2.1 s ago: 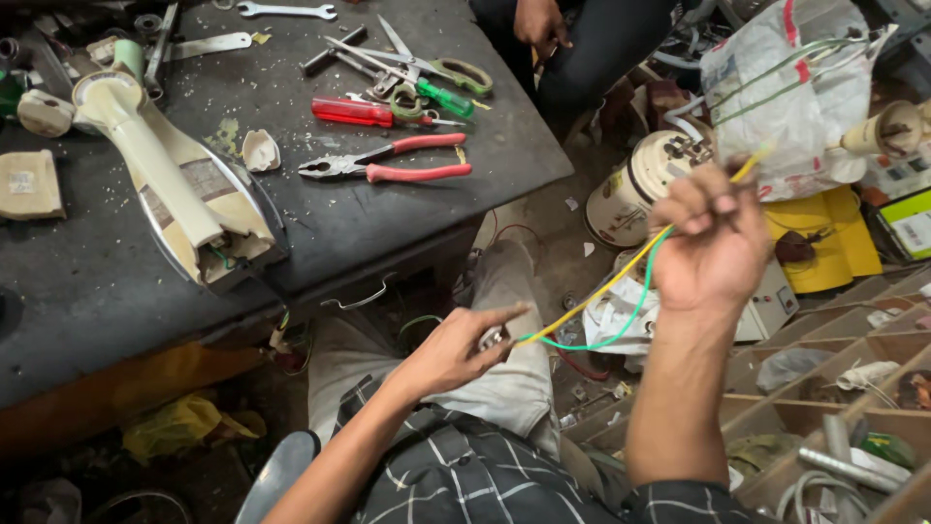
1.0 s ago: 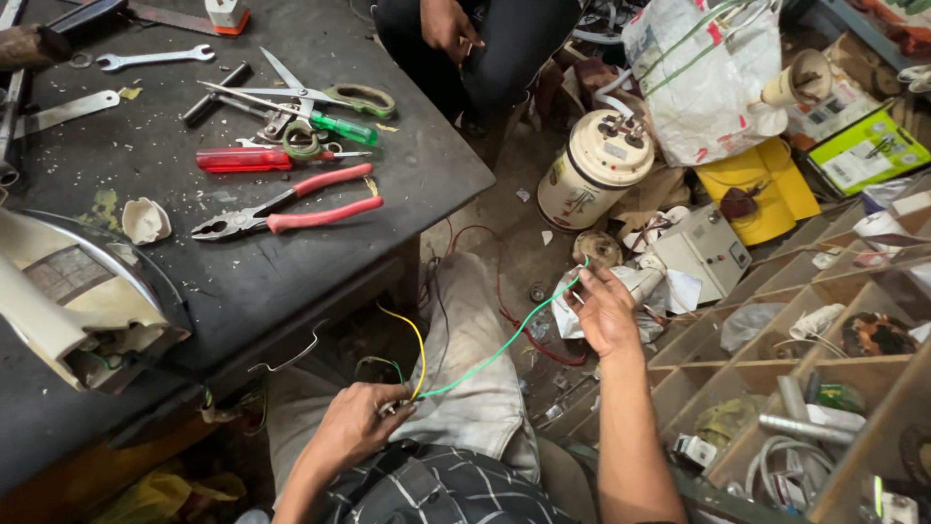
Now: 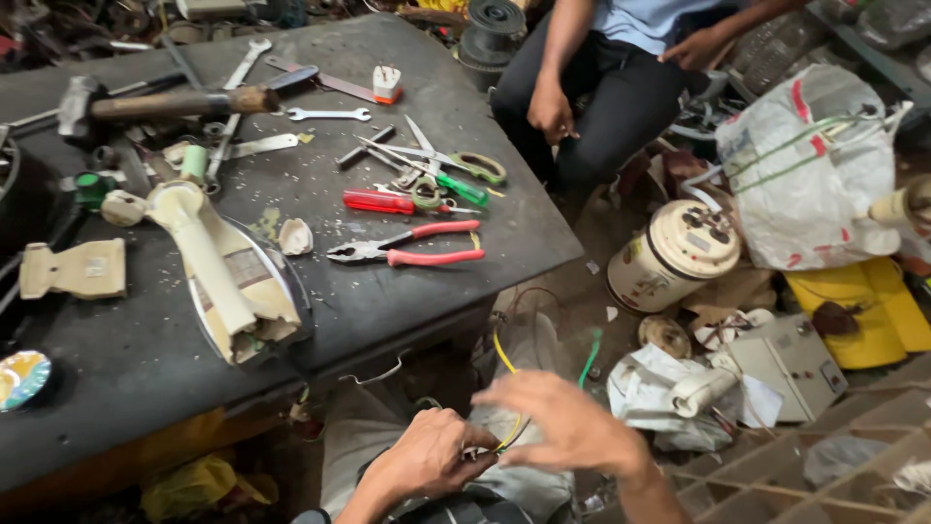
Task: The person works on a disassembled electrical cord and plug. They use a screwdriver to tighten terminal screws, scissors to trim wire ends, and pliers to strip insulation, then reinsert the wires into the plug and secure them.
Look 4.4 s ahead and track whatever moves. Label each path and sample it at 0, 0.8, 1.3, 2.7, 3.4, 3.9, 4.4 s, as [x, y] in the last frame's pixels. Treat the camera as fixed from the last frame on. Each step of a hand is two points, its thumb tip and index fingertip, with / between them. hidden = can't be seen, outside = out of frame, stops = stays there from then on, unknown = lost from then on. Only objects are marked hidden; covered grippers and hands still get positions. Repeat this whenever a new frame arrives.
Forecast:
cord with green and yellow wires: [515, 425] [520, 414] [492, 403] [458, 393] [438, 422] [445, 422] [447, 399]
left hand: [489, 461]/[491, 448] [392, 227]/[372, 202] [435, 263]/[402, 206] [434, 427]/[456, 426] [443, 396]/[460, 412] [446, 399]/[466, 409] [430, 409]/[433, 387]
right hand: [512, 443]/[497, 392] [560, 426]/[551, 413] [522, 413]/[521, 398] [531, 347]/[525, 302] [488, 406]/[466, 400] [480, 401]/[465, 389] [456, 386]/[457, 386]

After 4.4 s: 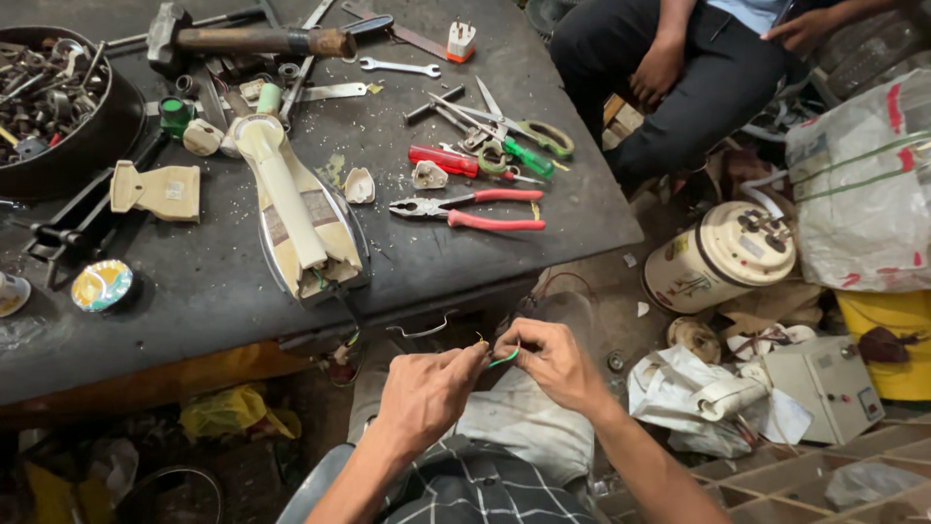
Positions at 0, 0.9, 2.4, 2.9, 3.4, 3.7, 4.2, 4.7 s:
cord with green and yellow wires: [495, 361] [495, 374] [457, 247] [460, 243] [463, 248] [476, 262] [480, 272] [479, 270]
green-handled scissors: [509, 124] [509, 124] [504, 114] [509, 121] [574, 186] [560, 298] [522, 292] [528, 293]
left hand: [479, 368]/[484, 347] [486, 370]/[486, 363] [456, 233]/[474, 237] [456, 230]/[472, 232] [459, 234]/[474, 221] [470, 249]/[487, 231] [475, 260]/[494, 240] [473, 258]/[492, 250]
right hand: [504, 350]/[503, 351] [513, 369]/[513, 351] [509, 141]/[529, 109] [523, 146]/[520, 94] [568, 238]/[578, 185] [550, 337]/[544, 299] [515, 334]/[514, 298] [529, 317]/[520, 293]

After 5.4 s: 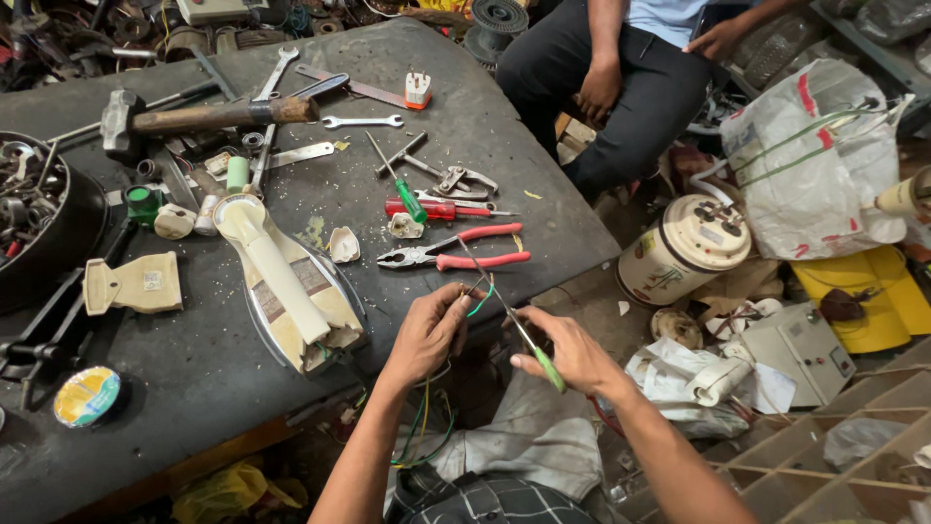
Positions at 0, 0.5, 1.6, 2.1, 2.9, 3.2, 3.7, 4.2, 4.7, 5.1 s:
cord with green and yellow wires: [473, 311] [476, 314] [485, 324] [475, 344] [477, 457] [487, 463] [492, 464] [490, 452] [494, 439] [499, 405]
green-handled scissors: [521, 330] [515, 330] [524, 309] [526, 341] [529, 356] [540, 355] [545, 360] [539, 380] [658, 299] [589, 236]
left hand: [470, 298]/[482, 301] [473, 298]/[485, 300] [476, 310]/[484, 299] [479, 333]/[493, 344] [477, 364]/[493, 404] [486, 377]/[501, 412] [494, 376]/[514, 409] [499, 374]/[519, 400] [497, 411]/[517, 426] [491, 384]/[502, 382]
right hand: [514, 364]/[514, 319] [507, 361]/[512, 312] [558, 339]/[539, 297] [526, 392]/[524, 328] [540, 368]/[523, 330] [570, 360]/[537, 328] [571, 381]/[539, 339] [576, 427]/[537, 406] [631, 330]/[621, 295] [583, 280]/[602, 219]

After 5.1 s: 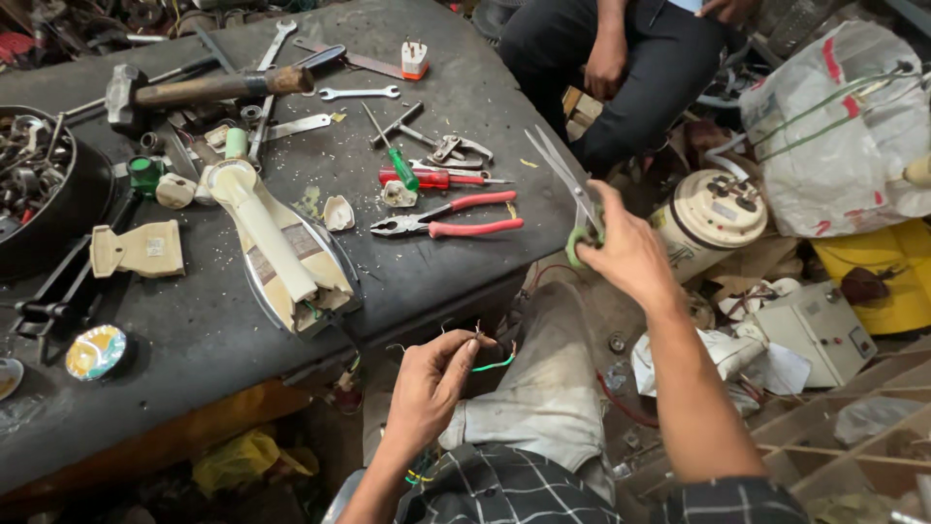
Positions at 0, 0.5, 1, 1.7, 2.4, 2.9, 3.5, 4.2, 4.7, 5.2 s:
cord with green and yellow wires: [484, 365] [479, 358] [474, 340] [480, 350] [480, 354] [484, 340] [487, 354] [489, 357] [485, 350] [485, 345]
green-handled scissors: [582, 201] [550, 198] stops
left hand: [476, 344]/[488, 344] [467, 342]/[468, 325] [457, 354]/[466, 318] [462, 352]/[470, 320] [466, 352]/[474, 323] [467, 357]/[481, 321] [466, 354]/[478, 322] [479, 347]/[483, 330] stops
right hand: [575, 247]/[595, 184] [510, 300]/[499, 274] [487, 335]/[488, 335] [487, 336]/[488, 323] [501, 339]/[500, 318] [499, 334]/[492, 340] [498, 337]/[499, 325] [506, 338]/[512, 322] [502, 332]/[495, 339] [501, 339]/[496, 324]

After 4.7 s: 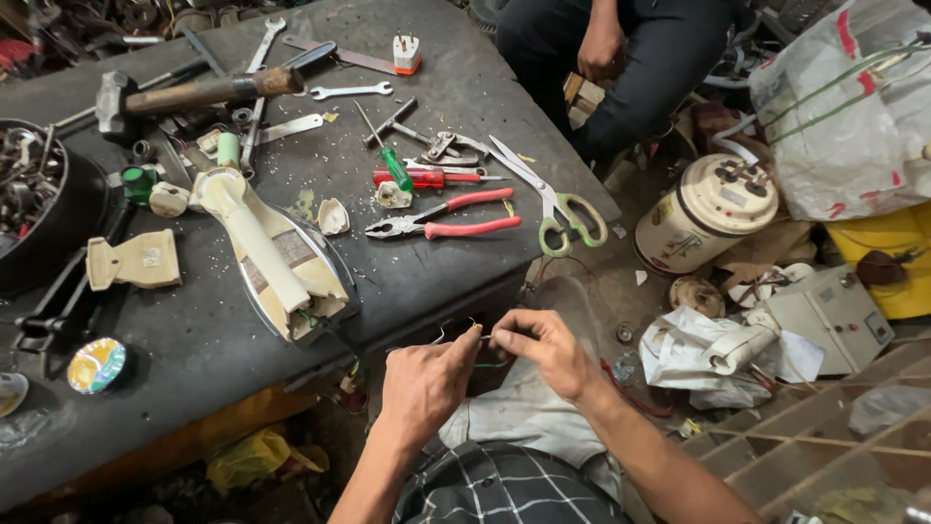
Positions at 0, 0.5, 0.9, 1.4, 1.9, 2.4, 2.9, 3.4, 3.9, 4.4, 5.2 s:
left hand: [473, 353]/[477, 328] [478, 350]/[480, 333] [480, 349]/[480, 337] [476, 345]/[475, 330] [477, 343]/[481, 322] [480, 341]/[483, 321] [486, 335]/[484, 324] [486, 333]/[489, 320] [479, 339]/[483, 326] [469, 349]/[477, 320] [492, 353]/[483, 358]
right hand: [500, 335]/[494, 342] [499, 344]/[492, 329] [494, 335]/[493, 318] [490, 329]/[494, 307] [493, 328]/[493, 313] [497, 331]/[501, 313] [511, 312]/[518, 296] [496, 321]/[493, 296] [489, 331]/[487, 313] [497, 324]/[501, 314] [516, 340]/[501, 330]

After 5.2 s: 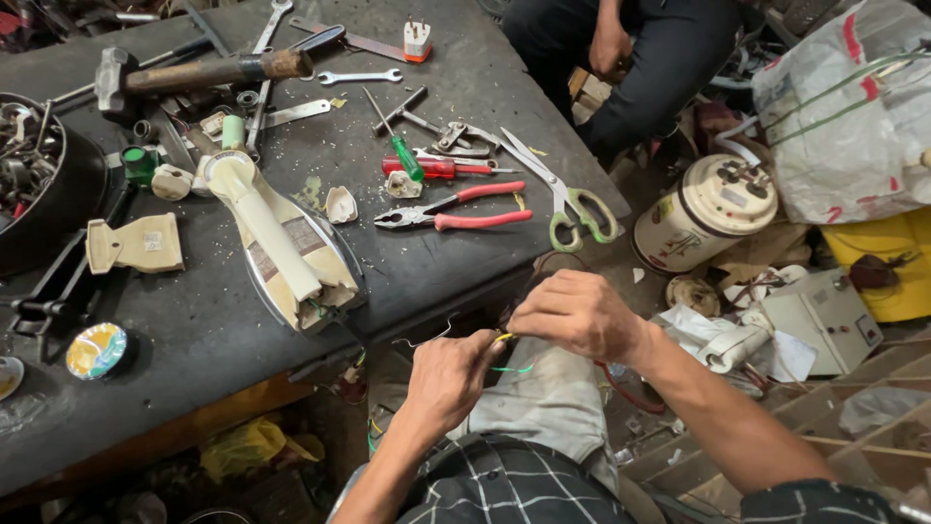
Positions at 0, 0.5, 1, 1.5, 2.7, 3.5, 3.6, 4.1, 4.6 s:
cord with green and yellow wires: [502, 354] [502, 341] [502, 346] [510, 334] [503, 335] [503, 360] [503, 364] [507, 349] [501, 342]
left hand: [502, 347]/[492, 351] [490, 349]/[491, 330] [498, 342]/[493, 336] [488, 346]/[497, 328] [478, 343]/[491, 323] [500, 343]/[501, 338] [501, 344]/[500, 341] [498, 343]/[498, 332] [492, 334]/[492, 323]
right hand: [529, 335]/[514, 323] [518, 332]/[526, 334] [532, 329]/[519, 313] [518, 321]/[524, 337] [518, 332]/[514, 321] [529, 356]/[505, 343] [531, 351]/[512, 338] [526, 334]/[518, 325] [517, 316]/[516, 304]

